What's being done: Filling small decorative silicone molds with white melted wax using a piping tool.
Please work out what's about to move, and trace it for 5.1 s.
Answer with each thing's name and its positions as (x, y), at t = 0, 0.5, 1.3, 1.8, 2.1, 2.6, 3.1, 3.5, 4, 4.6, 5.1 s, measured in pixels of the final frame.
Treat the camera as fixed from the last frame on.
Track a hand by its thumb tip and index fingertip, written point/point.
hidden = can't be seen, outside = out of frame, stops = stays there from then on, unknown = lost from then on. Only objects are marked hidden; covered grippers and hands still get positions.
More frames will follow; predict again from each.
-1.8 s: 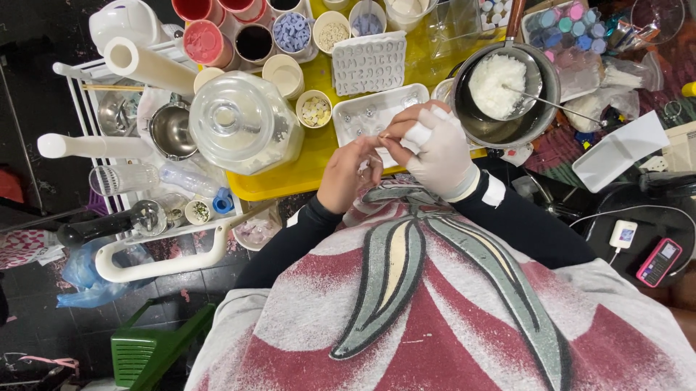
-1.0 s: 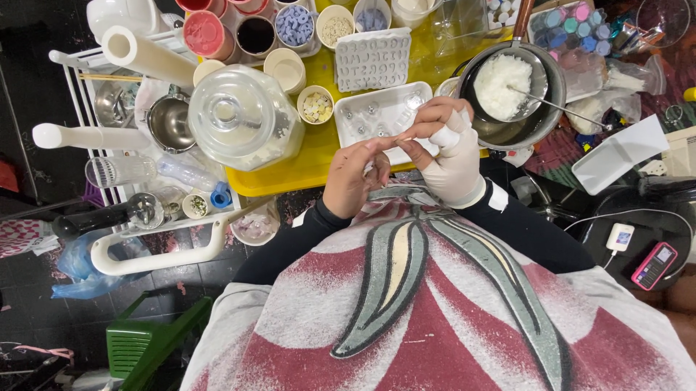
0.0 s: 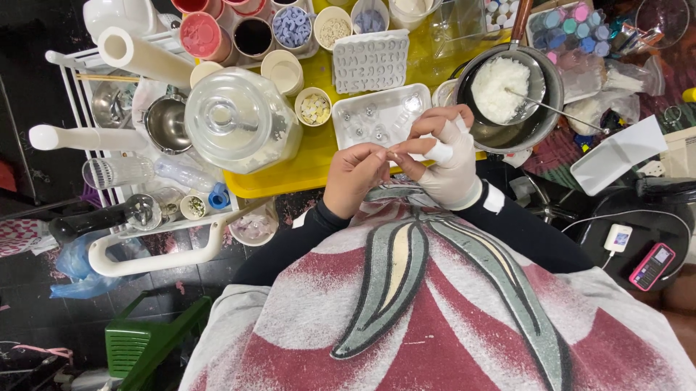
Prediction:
clear plastic tealight cup: hidden hidden (373, 170) (372, 168) (372, 168) (370, 169) (370, 169) (372, 166) (376, 163) (378, 163) (410, 147)
left hand: (381, 153)/(393, 161) (371, 145)/(392, 152) (354, 127)/(384, 152) (356, 128)/(383, 153) (355, 128)/(382, 153) (354, 129)/(381, 151) (356, 131)/(381, 155) (352, 129)/(383, 151) (355, 129)/(387, 149) (354, 126)/(393, 139) (349, 126)/(377, 140)
right hand: (393, 157)/(397, 151) (401, 153)/(402, 143) (380, 169)/(386, 170) (379, 166)/(386, 169) (377, 167)/(385, 168) (376, 170)/(384, 168) (376, 173)/(383, 168) (376, 175)/(380, 162) (384, 169)/(389, 166) (376, 193)/(387, 141) (407, 167)/(423, 130)

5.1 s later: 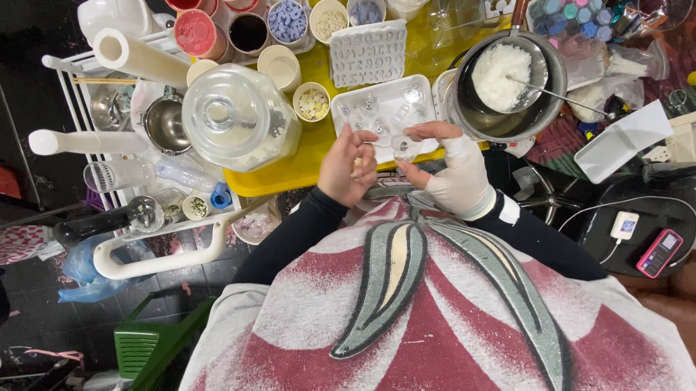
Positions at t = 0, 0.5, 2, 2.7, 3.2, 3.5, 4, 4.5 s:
clear plastic tealight cup: hidden hidden hidden hidden (378, 132) (349, 152) (301, 185) (301, 183)
left hand: (344, 126)/(372, 140) (359, 150)/(372, 113) (329, 140)/(340, 155) (331, 143)/(345, 156) (335, 146)/(353, 152) (319, 140)/(349, 156) (285, 156)/(309, 180) (296, 156)/(313, 184)
right hand: (402, 167)/(418, 129) (402, 157)/(407, 132) (418, 131)/(410, 100) (397, 111)/(395, 95) (390, 122)/(380, 119) (355, 167)/(341, 164) (318, 100)/(313, 85) (315, 97)/(317, 85)

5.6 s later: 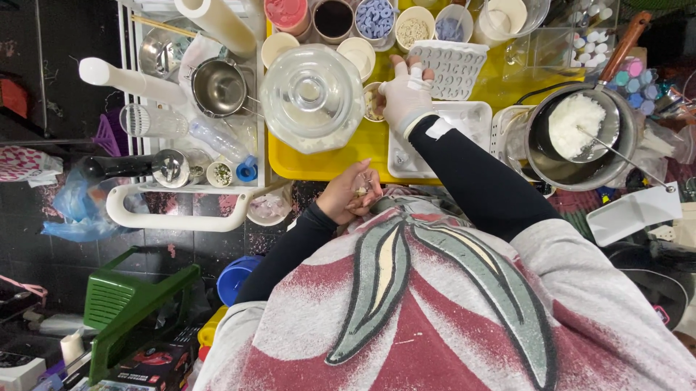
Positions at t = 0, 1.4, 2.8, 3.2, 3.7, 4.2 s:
clear plastic tealight cup: (364, 187) (367, 184) hidden hidden (431, 208) hidden
left hand: (365, 159)/(375, 190) (371, 163)/(380, 177) (442, 170)/(447, 185) (439, 172)/(443, 183) (445, 182)/(447, 198) (450, 182)/(455, 191)
right hand: (383, 114)/(383, 104) (382, 113)/(390, 110) (467, 191)/(469, 180) (460, 190)/(466, 186) (459, 203)/(474, 195) (473, 186)/(488, 176)

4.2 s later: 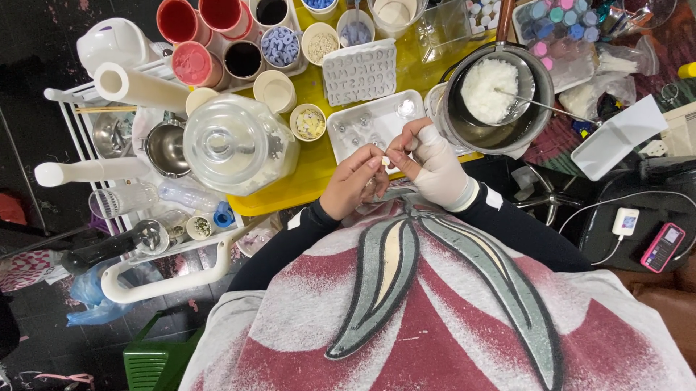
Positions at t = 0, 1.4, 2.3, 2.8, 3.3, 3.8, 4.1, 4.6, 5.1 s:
clear plastic tealight cup: hidden (377, 177) (358, 152) (364, 163) hidden hidden hidden (367, 171) hidden
left hand: (375, 160)/(384, 167) (372, 155)/(382, 158) (347, 121)/(361, 137) (356, 133)/(373, 151) (360, 137)/(380, 159) (361, 136)/(378, 158) (361, 135)/(377, 157) (356, 134)/(375, 153) (359, 135)/(381, 152)
right hand: (393, 157)/(403, 143) (389, 173)/(386, 164) (377, 185)/(368, 186) (382, 168)/(386, 163) (379, 175)/(375, 171) (382, 172)/(374, 169) (376, 174)/(372, 170) (379, 180)/(375, 172) (381, 171)/(375, 165)

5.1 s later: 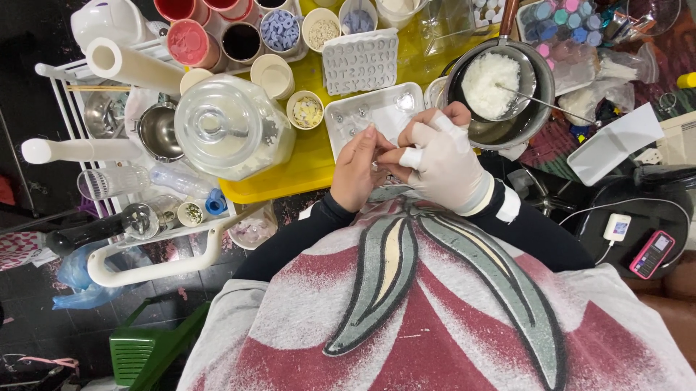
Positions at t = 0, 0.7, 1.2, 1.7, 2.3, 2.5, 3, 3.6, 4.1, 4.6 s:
clear plastic tealight cup: hidden hidden hidden hidden (358, 150) (352, 153) (309, 179) (313, 179) (353, 196) hidden
left hand: (368, 130)/(389, 149) (367, 130)/(387, 150) (367, 128)/(387, 150) (364, 128)/(382, 149) (344, 126)/(361, 133) (340, 129)/(352, 138) (301, 152)/(310, 167) (303, 152)/(316, 165) (358, 150)/(364, 161) (382, 161)/(386, 171)
right hand: (389, 169)/(384, 161) (388, 165)/(383, 161) (384, 167)/(382, 160) (388, 167)/(382, 159) (365, 172)/(362, 165) (366, 175)/(363, 166) (361, 150)/(363, 139) (361, 140)/(357, 136) (383, 151)/(390, 137) (391, 162)/(388, 149)

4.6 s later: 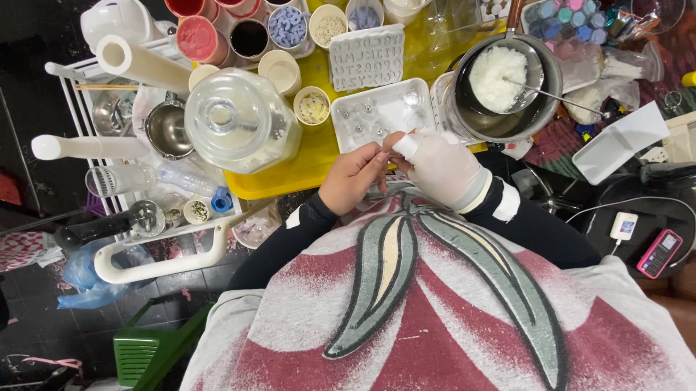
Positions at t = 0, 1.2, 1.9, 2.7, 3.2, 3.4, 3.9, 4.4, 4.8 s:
small metal wick tab: (388, 155) (379, 154) (378, 146) (388, 146) (376, 151) (378, 144) (372, 166) (366, 162) (364, 162)
left hand: (385, 158)/(389, 169) (375, 156)/(383, 164) (372, 147)/(378, 162) (379, 148)/(388, 145) (373, 150)/(386, 152) (364, 140)/(386, 146) (347, 130)/(374, 139) (346, 129)/(370, 129) (346, 130)/(371, 126)
right hand: (394, 159)/(391, 146) (379, 159)/(386, 149) (385, 152)/(387, 144) (396, 156)/(399, 148) (382, 158)/(380, 145) (382, 151)/(386, 141) (381, 177)/(384, 166) (372, 175)/(373, 169) (370, 175)/(370, 168)

